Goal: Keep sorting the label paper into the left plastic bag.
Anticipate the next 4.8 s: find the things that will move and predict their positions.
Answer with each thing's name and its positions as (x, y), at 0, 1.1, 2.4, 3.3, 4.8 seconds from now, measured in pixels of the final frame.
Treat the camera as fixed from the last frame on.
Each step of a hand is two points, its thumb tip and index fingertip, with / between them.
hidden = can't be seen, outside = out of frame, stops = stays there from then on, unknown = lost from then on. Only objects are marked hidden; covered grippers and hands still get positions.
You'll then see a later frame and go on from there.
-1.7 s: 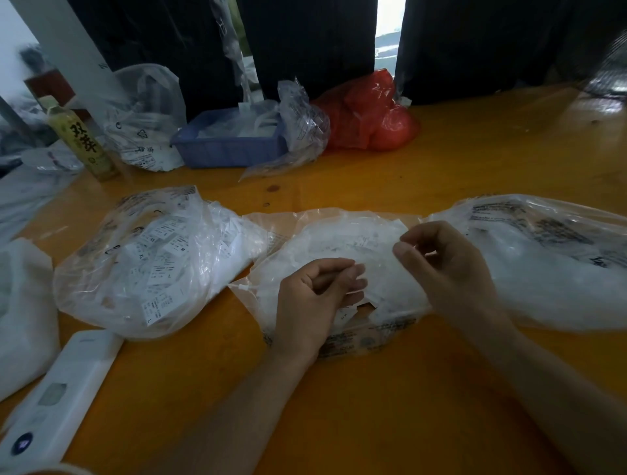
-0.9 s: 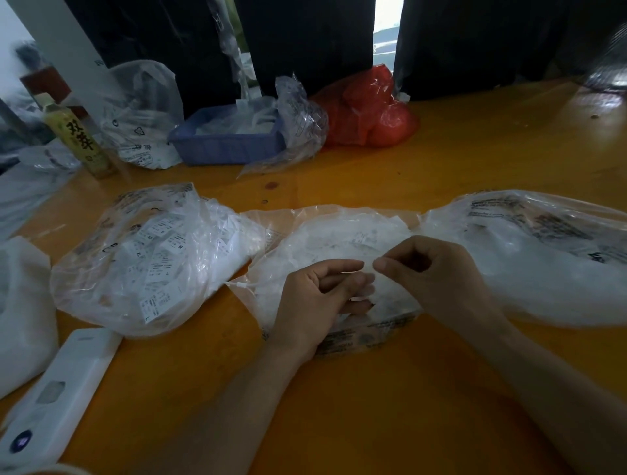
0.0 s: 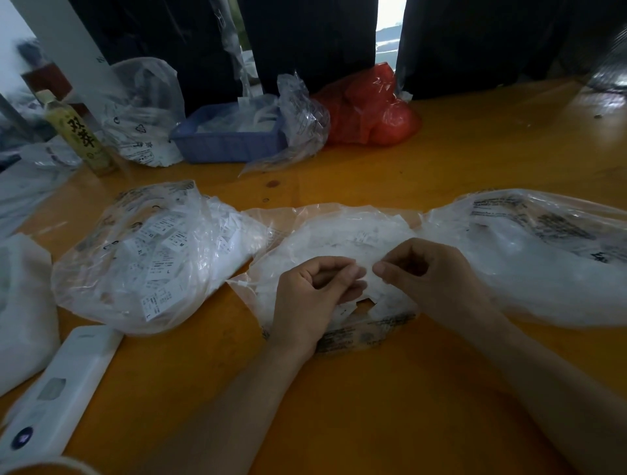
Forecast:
white printed label: hidden hidden (376, 249) (363, 263) (157, 234)
small clear plastic sleeve: (368, 272) (346, 261) (355, 263) (355, 267) (157, 234)
left hand: (355, 267)/(354, 260) (334, 258)/(338, 247) (345, 265)/(349, 255) (354, 267)/(355, 255) (150, 239)/(153, 222)
right hand: (377, 264)/(381, 263) (357, 295)/(351, 267) (385, 253)/(390, 248) (379, 261)/(384, 243) (489, 215)/(489, 228)

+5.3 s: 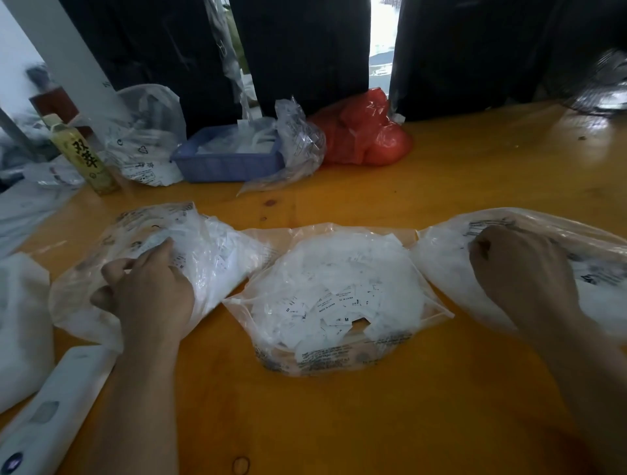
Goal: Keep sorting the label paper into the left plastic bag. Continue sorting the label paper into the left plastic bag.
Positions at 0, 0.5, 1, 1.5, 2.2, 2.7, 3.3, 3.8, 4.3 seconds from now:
white printed label: hidden hidden hidden hidden hidden hidden (358, 301) (367, 274) (351, 323)
small clear plastic sleeve: hidden (369, 265) (355, 288) (351, 287) (324, 272) (335, 274) (324, 264) (336, 274) (332, 270)
left hand: (161, 265)/(163, 237) (345, 266)/(342, 247) (356, 278)/(358, 284) (336, 271)/(346, 275) (315, 266)/(317, 265) (325, 269)/(329, 264) (318, 263)/(320, 252) (328, 276)/(332, 266) (318, 269)/(326, 263)
right hand: (485, 238)/(486, 261) (390, 265)/(377, 265) (363, 280)/(358, 281) (364, 282)/(360, 296) (351, 307)/(349, 279) (349, 299)/(363, 247) (349, 303)/(348, 297) (387, 258)/(392, 256) (375, 268)/(394, 280)

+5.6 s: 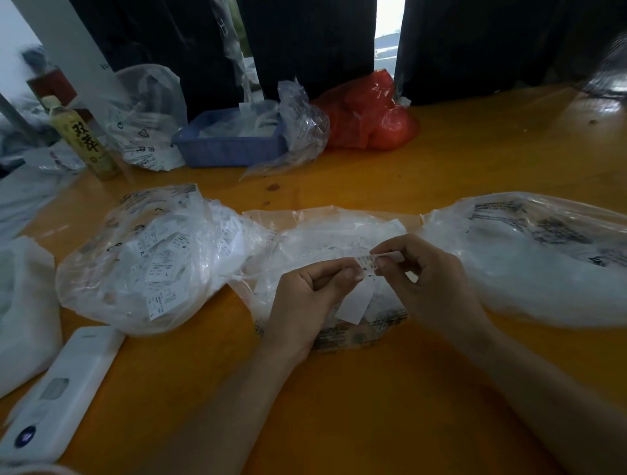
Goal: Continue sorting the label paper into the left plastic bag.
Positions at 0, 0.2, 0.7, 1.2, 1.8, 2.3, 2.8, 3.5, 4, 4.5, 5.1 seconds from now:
white printed label: (374, 261) (371, 263) (362, 270) (360, 270) (348, 274) (344, 270) (348, 270) (354, 266) (354, 272) (167, 221) hidden
small clear plastic sleeve: (356, 268) (355, 269) (353, 271) (354, 271) (348, 274) (344, 270) (348, 270) (354, 266) (354, 272) (167, 221) hidden
left hand: (355, 268)/(358, 255) (352, 267)/(356, 255) (348, 267)/(348, 260) (348, 266)/(344, 254) (348, 267)/(345, 250) (354, 267)/(351, 255) (360, 271)/(356, 253) (361, 272)/(357, 252) (348, 270)/(355, 263) (153, 219)/(153, 203) (170, 252)/(181, 208)
right hand: (380, 259)/(374, 252) (378, 261)/(370, 255) (369, 268)/(375, 244) (374, 258)/(374, 257) (374, 263)/(372, 254) (362, 271)/(362, 274) (361, 271)/(363, 273) (366, 270)/(368, 253) (364, 267)/(368, 264) (444, 225)/(446, 229) (498, 247)/(485, 259)

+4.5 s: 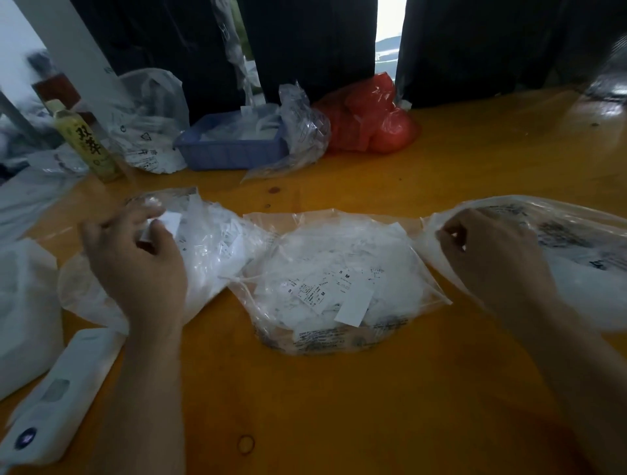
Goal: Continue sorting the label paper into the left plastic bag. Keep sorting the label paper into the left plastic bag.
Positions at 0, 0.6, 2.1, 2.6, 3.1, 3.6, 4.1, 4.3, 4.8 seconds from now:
white printed label: (355, 305) (355, 305) (355, 305) (383, 269) (387, 251) (397, 257) (384, 264) (383, 267) (369, 275)
small clear plastic sleeve: hidden hidden (335, 261) (343, 262) (349, 267) (348, 267) (353, 269) (353, 270) (354, 276)
left hand: (153, 222)/(153, 206) (170, 255)/(181, 210) (328, 259)/(326, 252) (336, 262)/(337, 254) (341, 268)/(344, 257) (343, 266)/(341, 257) (347, 271)/(343, 256) (349, 273)/(345, 257) (350, 276)/(348, 261)
right hand: (443, 229)/(445, 232) (497, 250)/(485, 263) (351, 311)/(343, 280) (391, 251)/(388, 255) (389, 254)/(381, 243) (385, 254)/(387, 247) (380, 260)/(380, 252) (379, 264)/(377, 254) (373, 275)/(361, 259)

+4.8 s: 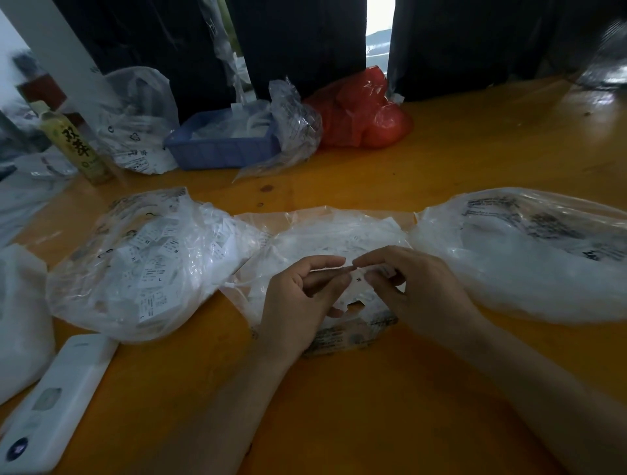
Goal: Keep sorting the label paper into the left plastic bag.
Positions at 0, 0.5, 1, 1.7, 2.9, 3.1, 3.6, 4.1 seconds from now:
white printed label: (362, 272) (342, 267) (310, 242) (160, 230) hidden hidden hidden hidden
small clear plastic sleeve: (349, 273) (342, 267) (310, 242) (160, 230) hidden hidden hidden hidden
small clear plastic sleeve: hidden hidden hidden hidden (362, 249) (354, 255) (348, 266) (351, 268)
left hand: (344, 274)/(342, 258) (339, 262)/(337, 251) (297, 251)/(305, 239) (162, 249)/(163, 235) (362, 259)/(360, 242) (341, 250)/(347, 252) (337, 261)/(340, 259) (335, 269)/(334, 263)
right hand: (368, 272)/(355, 257) (350, 277)/(346, 265) (376, 257)/(376, 253) (499, 247)/(480, 253) (382, 241)/(368, 246) (370, 249)/(360, 253) (360, 259)/(361, 247) (358, 263)/(356, 259)

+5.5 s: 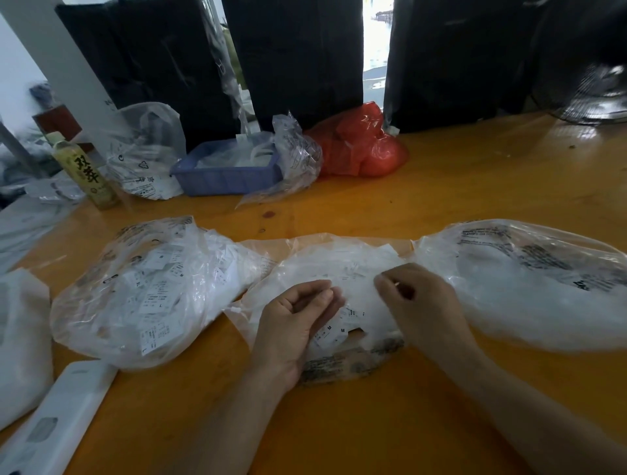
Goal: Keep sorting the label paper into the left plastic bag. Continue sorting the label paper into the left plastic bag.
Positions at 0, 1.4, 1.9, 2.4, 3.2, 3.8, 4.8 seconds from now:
white printed label: hidden (365, 280) (358, 298) (368, 280) (357, 295) (345, 312) (307, 277)
small clear plastic sleeve: (338, 292) (346, 294) (348, 299) (350, 293) (348, 300) (345, 310) (307, 277)
left hand: (330, 295)/(332, 284) (340, 295)/(341, 286) (342, 294)/(344, 283) (344, 296)/(344, 282) (342, 294)/(342, 282) (341, 294)/(339, 284) (299, 275)/(299, 259)
right hand: (377, 276)/(371, 291) (376, 280)/(376, 275) (373, 288)/(364, 276) (382, 275)/(383, 265) (374, 287)/(374, 274) (359, 298)/(356, 286) (395, 264)/(394, 260)

